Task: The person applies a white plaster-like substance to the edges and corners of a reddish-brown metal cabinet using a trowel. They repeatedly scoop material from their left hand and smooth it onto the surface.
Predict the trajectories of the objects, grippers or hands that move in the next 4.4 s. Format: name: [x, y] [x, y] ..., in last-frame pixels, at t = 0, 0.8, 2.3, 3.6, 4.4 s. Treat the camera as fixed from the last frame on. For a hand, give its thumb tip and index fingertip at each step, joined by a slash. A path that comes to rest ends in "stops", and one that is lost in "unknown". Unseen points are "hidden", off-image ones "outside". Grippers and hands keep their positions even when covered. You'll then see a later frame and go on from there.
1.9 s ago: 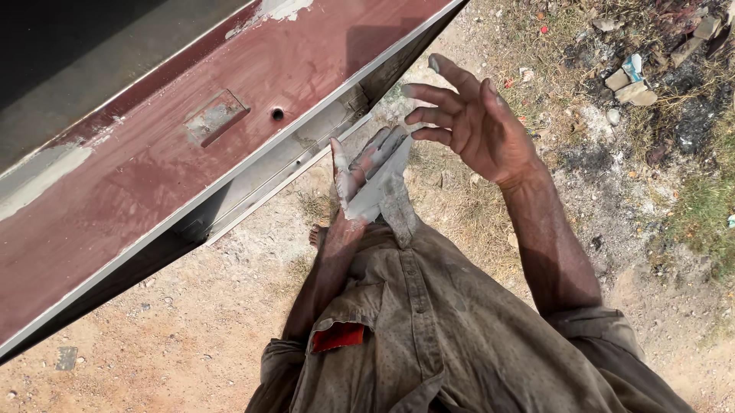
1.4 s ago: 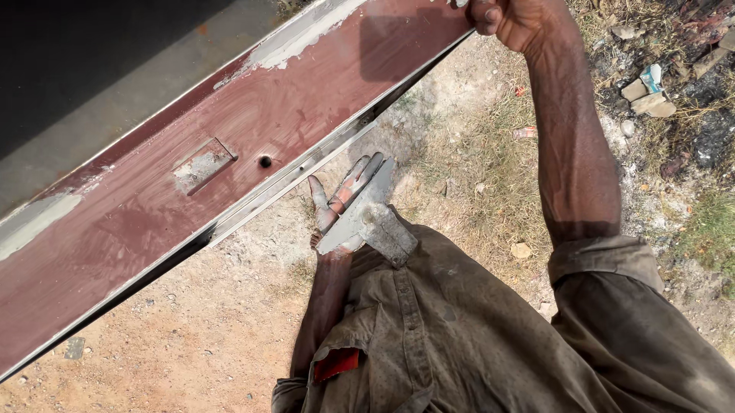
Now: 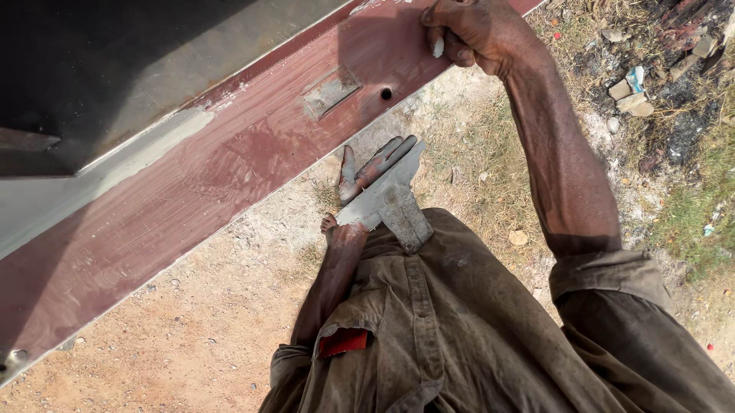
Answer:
wide metal putty trowel: hidden [397, 197] [403, 214] [457, 195] outside
right hand: [432, 14]/[436, 38] [390, 40]/outside [429, 197]/[412, 176] [474, 210]/[442, 174] outside

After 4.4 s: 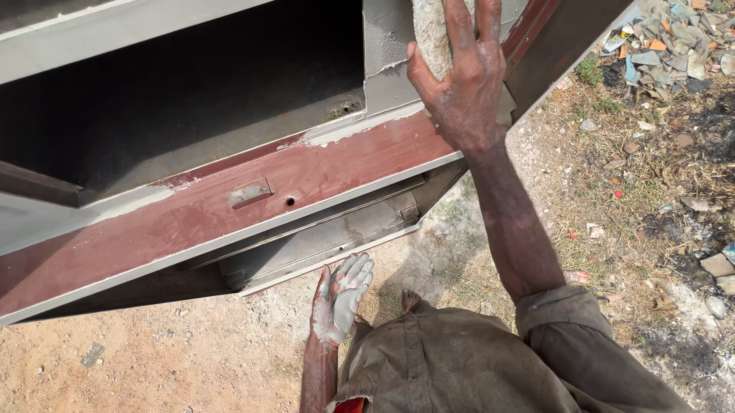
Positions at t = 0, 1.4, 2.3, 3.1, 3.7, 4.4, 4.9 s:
wide metal putty trowel: [432, 21] [455, 36] [430, 36] [436, 173] [495, 236] [314, 102] [399, 29]
left hand: [324, 267]/[354, 256] [337, 257]/[367, 248] [340, 248]/[370, 240] [326, 186]/[362, 164] [348, 205]/[389, 172] [324, 222]/[377, 203] [302, 228]/[355, 207]
right hand: [415, 58]/outside [434, 82]/[471, 26] [416, 89]/[452, 24] [429, 216]/[450, 163] [486, 273]/[475, 232] [371, 141]/[334, 92] [444, 81]/[417, 17]

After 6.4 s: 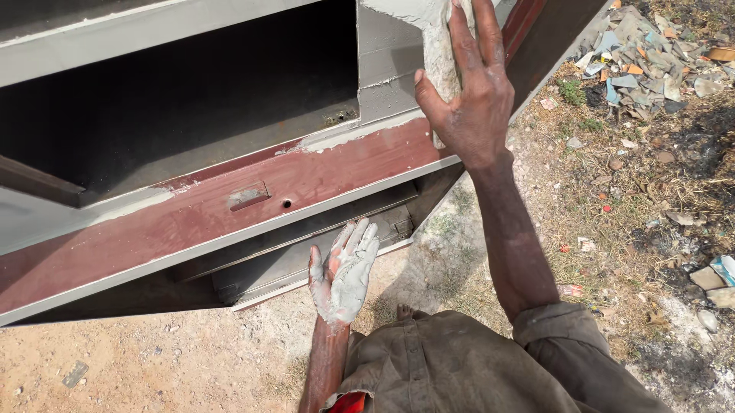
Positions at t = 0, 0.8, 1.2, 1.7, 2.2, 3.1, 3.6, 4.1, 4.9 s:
wide metal putty trowel: [438, 29] [397, 86] [460, 187] [425, 216] [396, 28] [408, 104] [357, 221] [447, 180] [413, 145]
left hand: [310, 247]/[353, 224] [290, 229]/[335, 205] [328, 174]/[380, 156] [295, 179]/[356, 139] [288, 253]/[330, 226] [280, 197]/[312, 170] [307, 174]/[351, 149] [271, 199]/[318, 160] [239, 268]/[290, 230]
right hand: [424, 80]/[456, 13] [395, 124]/[405, 69] [486, 219]/[451, 173] [434, 244]/[434, 197] [386, 63]/[412, 5] [401, 140]/[415, 94] [384, 265]/[374, 217] [474, 209]/[437, 185] [438, 139]/[410, 137]

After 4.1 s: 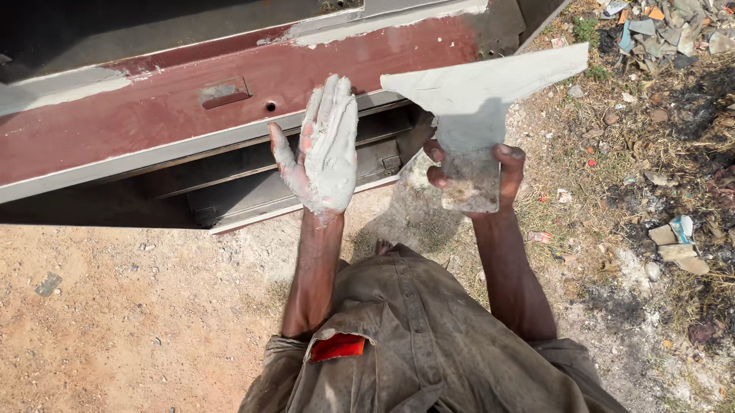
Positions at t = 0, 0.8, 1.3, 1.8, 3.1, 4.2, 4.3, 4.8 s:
wide metal putty trowel: [471, 118] [432, 74] [427, 69] [481, 32] [465, 80] [460, 91] [468, 120] [436, 182]
left hand: [266, 125]/[321, 82] [228, 203]/[285, 163] [236, 222]/[284, 184] [239, 195]/[288, 159] [261, 175]/[309, 144] [293, 142]/[342, 125] [305, 128]/[361, 114] [329, 120]/[381, 90]
right hand: [497, 154]/[457, 123] [463, 68]/[430, 63] [450, 58]/[421, 51] outside/[468, 5] [499, 69]/[466, 73] [510, 82]/[461, 77] [509, 127]/[461, 115] [433, 215]/[430, 171]

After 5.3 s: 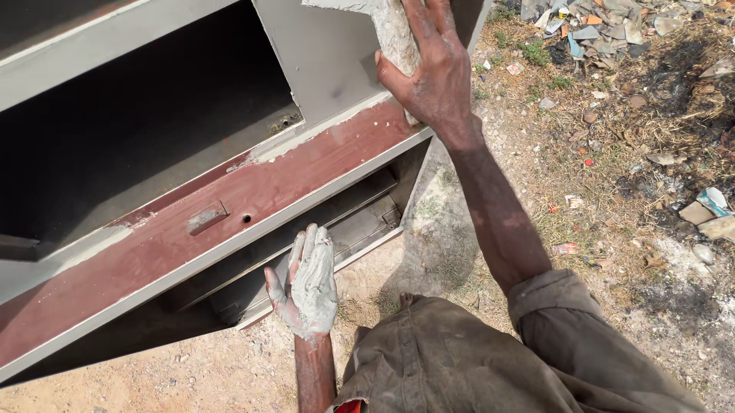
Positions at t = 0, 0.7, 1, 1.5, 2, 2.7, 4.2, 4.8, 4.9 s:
wide metal putty trowel: [389, 21] [375, 21] [361, 105] [389, 222] [405, 203] [331, 127] [402, 37] [341, 18] [345, 22]
left hand: [262, 270]/[301, 232] [261, 281]/[299, 248] [260, 235]/[300, 203] [294, 212]/[339, 179] [246, 255]/[286, 207] [275, 301]/[301, 263] [289, 239]/[327, 213] [282, 269]/[316, 240] [281, 265]/[317, 237]
right hand: [382, 62]/outside [370, 61]/[389, 2] [369, 136]/[374, 84] [396, 267]/[377, 222] [420, 236]/[393, 187] [374, 133]/[327, 122] [396, 91]/[417, 31] [333, 45]/outside [336, 59]/outside

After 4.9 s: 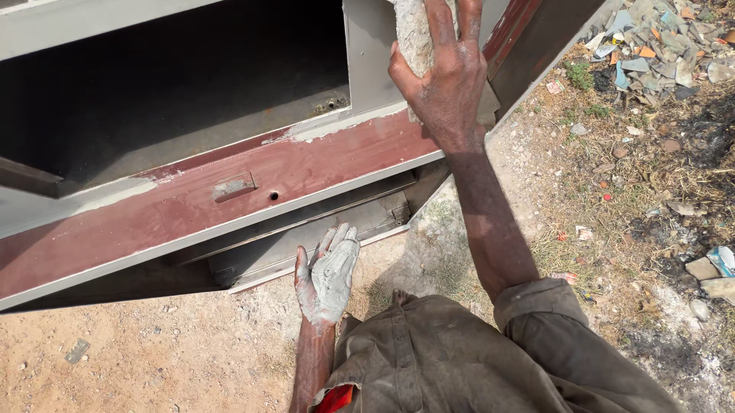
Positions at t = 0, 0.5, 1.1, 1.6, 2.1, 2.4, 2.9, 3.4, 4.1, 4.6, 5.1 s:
wide metal putty trowel: [412, 22] [451, 81] [385, 214] [394, 104] [388, 52] [394, 64] [411, 41] [404, 54] [407, 53] [403, 67] [394, 67]
left hand: [294, 249]/[333, 228] [293, 239]/[335, 215] [318, 167]/[338, 142] [260, 232]/[308, 204] [256, 269]/[300, 243] [263, 266]/[306, 243] [270, 268]/[312, 245] [270, 269]/[313, 246] [276, 264]/[317, 241] [262, 260]/[305, 236] [266, 254]/[308, 230]
right hand: [394, 57]/outside [434, 127]/[466, 71] [393, 252]/[384, 208] [391, 155]/[411, 108] [369, 69]/[403, 22] [373, 94]/[414, 40] [386, 65]/[430, 19] [382, 75]/[421, 30] [391, 76]/[426, 25] [389, 94]/[418, 44] [385, 96]/[408, 39]

